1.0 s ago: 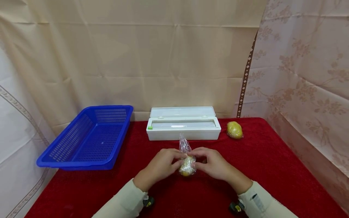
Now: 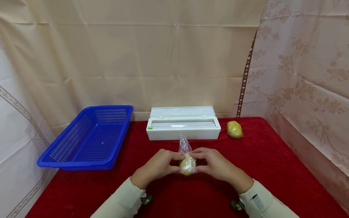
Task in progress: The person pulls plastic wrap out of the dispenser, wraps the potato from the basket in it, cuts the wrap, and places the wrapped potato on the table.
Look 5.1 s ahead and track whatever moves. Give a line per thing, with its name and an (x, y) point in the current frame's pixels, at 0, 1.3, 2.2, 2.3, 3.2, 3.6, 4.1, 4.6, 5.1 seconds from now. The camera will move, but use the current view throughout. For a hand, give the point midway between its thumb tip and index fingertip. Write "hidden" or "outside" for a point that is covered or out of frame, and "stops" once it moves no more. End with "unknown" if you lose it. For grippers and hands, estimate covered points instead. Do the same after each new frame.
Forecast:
left hand: (186, 164) (182, 165) (182, 164) (181, 165) (186, 171) (186, 169) (186, 166) (186, 167) (187, 162)
right hand: (191, 162) (194, 161) (196, 169) (195, 167) (189, 167) (189, 165) (190, 167) (190, 164) (194, 160)

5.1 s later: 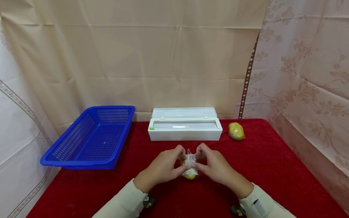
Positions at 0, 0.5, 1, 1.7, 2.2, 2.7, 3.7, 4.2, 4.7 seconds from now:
left hand: (188, 163) (188, 161) (189, 162) (189, 166) (189, 166) (188, 165) (190, 155) (187, 152) (187, 159)

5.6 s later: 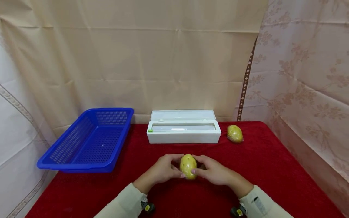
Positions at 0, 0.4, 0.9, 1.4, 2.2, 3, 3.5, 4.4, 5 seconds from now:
yellow potato in clear plastic wrap: (188, 167) (188, 167) (189, 167) (189, 167) (189, 168) (189, 168) (190, 167) (228, 154) (252, 141)
left hand: (186, 165) (186, 165) (186, 164) (183, 160) (162, 146) (157, 149) (184, 169) (204, 160) (234, 147)
right hand: (190, 163) (192, 162) (192, 162) (193, 161) (209, 150) (199, 159) (188, 166) (229, 152) (252, 139)

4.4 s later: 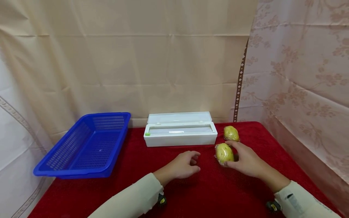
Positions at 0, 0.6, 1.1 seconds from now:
yellow potato in clear plastic wrap: (225, 154) (248, 141) (248, 132)
left hand: (201, 161) (231, 147) (233, 140)
right hand: (225, 152) (248, 138) (249, 129)

